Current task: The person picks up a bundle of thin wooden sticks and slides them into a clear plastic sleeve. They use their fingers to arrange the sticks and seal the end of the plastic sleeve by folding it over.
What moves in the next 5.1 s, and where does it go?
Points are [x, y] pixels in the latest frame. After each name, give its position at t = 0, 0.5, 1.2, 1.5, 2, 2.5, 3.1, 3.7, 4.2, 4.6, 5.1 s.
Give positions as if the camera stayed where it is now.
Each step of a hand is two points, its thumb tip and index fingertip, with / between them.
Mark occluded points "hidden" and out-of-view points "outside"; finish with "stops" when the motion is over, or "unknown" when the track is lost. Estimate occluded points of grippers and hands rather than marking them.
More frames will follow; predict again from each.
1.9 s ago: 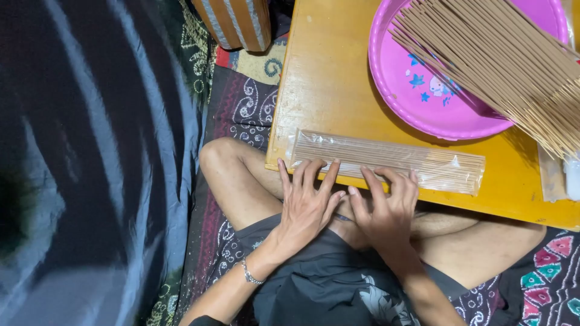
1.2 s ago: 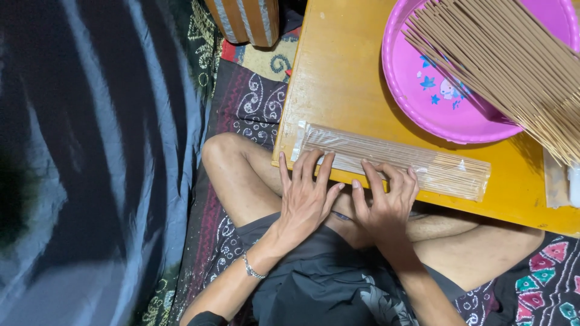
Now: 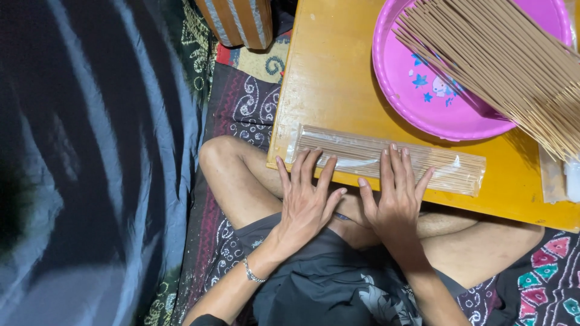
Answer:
clear plastic sleeve of wooden sticks: [388, 160] [388, 162] [386, 162] [387, 161] [385, 160] [384, 156] [375, 156] [373, 158] [365, 156] [360, 156] [358, 155]
left hand: [347, 187]/[336, 156] [364, 178]/[361, 139] [360, 181]/[358, 143] [360, 177]/[358, 138] [351, 191]/[354, 158] [394, 179]/[390, 135] [387, 181]/[381, 138] [387, 180]/[381, 136] stops
right hand: [361, 177]/[382, 151] [368, 176]/[387, 147] [365, 181]/[384, 149] [364, 181]/[385, 149] [366, 190]/[389, 159] [455, 186]/[504, 166] [533, 183]/[517, 143] [525, 184]/[500, 135] [516, 199]/[493, 145] [505, 203]/[487, 151] [485, 220]/[468, 154]

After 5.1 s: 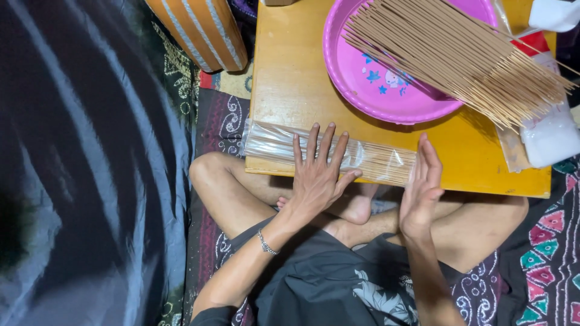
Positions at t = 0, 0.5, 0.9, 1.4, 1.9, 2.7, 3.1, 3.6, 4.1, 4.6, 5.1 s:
clear plastic sleeve of wooden sticks: [331, 155] [330, 153] [330, 149] [325, 148] [325, 147] [328, 149] [331, 153] [332, 153] [330, 156] [340, 157] [363, 157]
left hand: [362, 172]/[348, 134] [363, 169]/[348, 132] [363, 163]/[342, 128] [360, 158]/[337, 126] [360, 158]/[336, 124] [364, 163]/[341, 129] [363, 169]/[344, 134] [363, 171]/[346, 136] [366, 168]/[345, 130] [342, 172]/[338, 142] [353, 179]/[346, 143]
right hand: [447, 195]/[429, 139] [441, 211]/[431, 143] [466, 216]/[448, 157] [435, 207]/[432, 146] [451, 204]/[437, 143] [452, 194]/[440, 132] [458, 195]/[443, 132] [455, 193]/[437, 130] [374, 171]/[405, 140] [348, 175]/[361, 145] [353, 178]/[362, 145]

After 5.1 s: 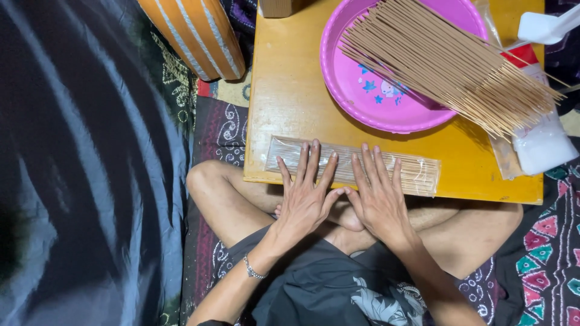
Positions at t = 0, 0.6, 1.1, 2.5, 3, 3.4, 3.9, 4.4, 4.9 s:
clear plastic sleeve of wooden sticks: [354, 167] [367, 162] [364, 163] [364, 163] [364, 163] [364, 163] [360, 164] [323, 157] [317, 154]
single thin wooden stick: hidden hidden hidden [467, 184] [454, 204] [462, 208] [484, 205] [479, 199] [496, 214]
left hand: [344, 189]/[337, 154] [404, 172]/[407, 154] [457, 104]/[462, 92] [382, 189]/[377, 182] [363, 202]/[357, 199] [370, 202]/[365, 197] [374, 196]/[379, 165] [372, 182]/[364, 149] [369, 181]/[359, 146]
right hand: [344, 188]/[352, 155] [427, 150]/[432, 137] [481, 106]/[485, 106] [409, 188]/[412, 179] [388, 207]/[391, 189] [389, 207]/[390, 189] [408, 189]/[402, 182] [404, 184]/[398, 177] [418, 184]/[410, 172]

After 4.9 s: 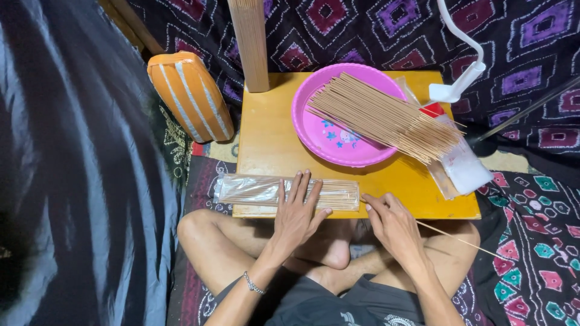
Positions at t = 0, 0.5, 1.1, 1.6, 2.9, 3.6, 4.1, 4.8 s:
single thin wooden stick: [430, 227] [422, 211] [412, 210] [385, 207] [362, 205] [339, 202] [321, 201] [306, 199]
right hand: [369, 208]/[363, 201] [361, 205]/[357, 198] [380, 207]/[375, 201] [372, 210]/[369, 197] [368, 209]/[367, 206] [379, 211]/[379, 209] [372, 211]/[369, 207] [373, 212]/[371, 209]

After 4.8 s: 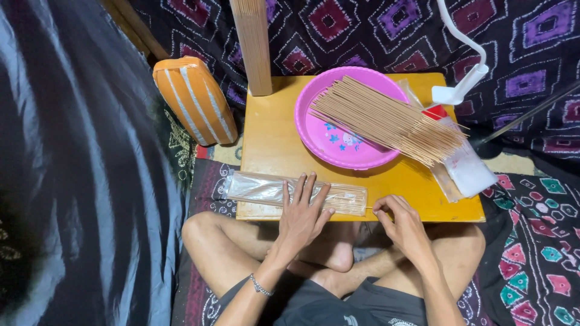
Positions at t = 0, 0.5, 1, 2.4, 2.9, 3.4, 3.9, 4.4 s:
clear plastic sleeve of wooden sticks: [296, 193] [296, 193] [297, 193] [308, 199] stops
left hand: [333, 208]/[329, 186] [333, 208]/[327, 182] [334, 210]/[327, 184] [303, 193]/[298, 180] [297, 196]/[301, 190] stops
right hand: [377, 214]/[375, 212] [361, 227]/[367, 208] [356, 221]/[368, 196] [311, 205]/[317, 194] [310, 203]/[313, 193] [313, 199]/[312, 193] [314, 200]/[312, 193] [312, 204]/[312, 193]

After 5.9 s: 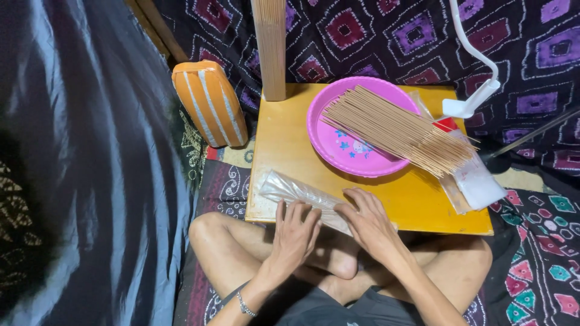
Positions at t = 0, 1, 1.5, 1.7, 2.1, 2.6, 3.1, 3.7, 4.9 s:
clear plastic sleeve of wooden sticks: [326, 209] [339, 206] [340, 205] [351, 205] [359, 204] stops
left hand: [319, 222]/[318, 209] [323, 240]/[318, 206] [319, 240]/[319, 208] [328, 240]/[330, 207] [312, 237]/[313, 204] [331, 249]/[334, 214] [326, 242]/[321, 208] [319, 235]/[314, 205] [339, 230]/[330, 204]
right hand: [347, 220]/[339, 206] [334, 234]/[341, 207] [337, 235]/[345, 205] [341, 235]/[351, 208] [343, 233]/[349, 208] [345, 236]/[348, 209] [345, 236]/[349, 208] [342, 236]/[347, 208] [361, 231]/[365, 208]

